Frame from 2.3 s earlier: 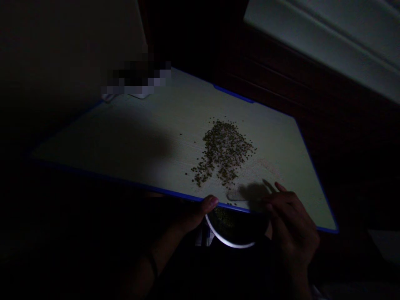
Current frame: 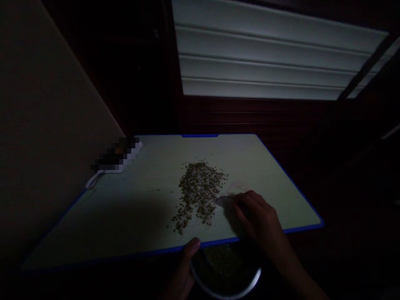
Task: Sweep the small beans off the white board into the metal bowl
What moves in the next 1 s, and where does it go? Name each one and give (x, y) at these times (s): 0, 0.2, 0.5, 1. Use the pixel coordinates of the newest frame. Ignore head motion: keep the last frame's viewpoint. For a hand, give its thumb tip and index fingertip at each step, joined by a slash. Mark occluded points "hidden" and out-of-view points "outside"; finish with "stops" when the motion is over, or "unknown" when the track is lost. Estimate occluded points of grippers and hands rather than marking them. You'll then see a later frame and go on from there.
small clear plastic scraper: (226, 202) (225, 201) (238, 187) (253, 181)
right hand: (237, 207)/(231, 202) (235, 206)/(230, 201) (247, 191)/(243, 187) (255, 189)/(252, 174)

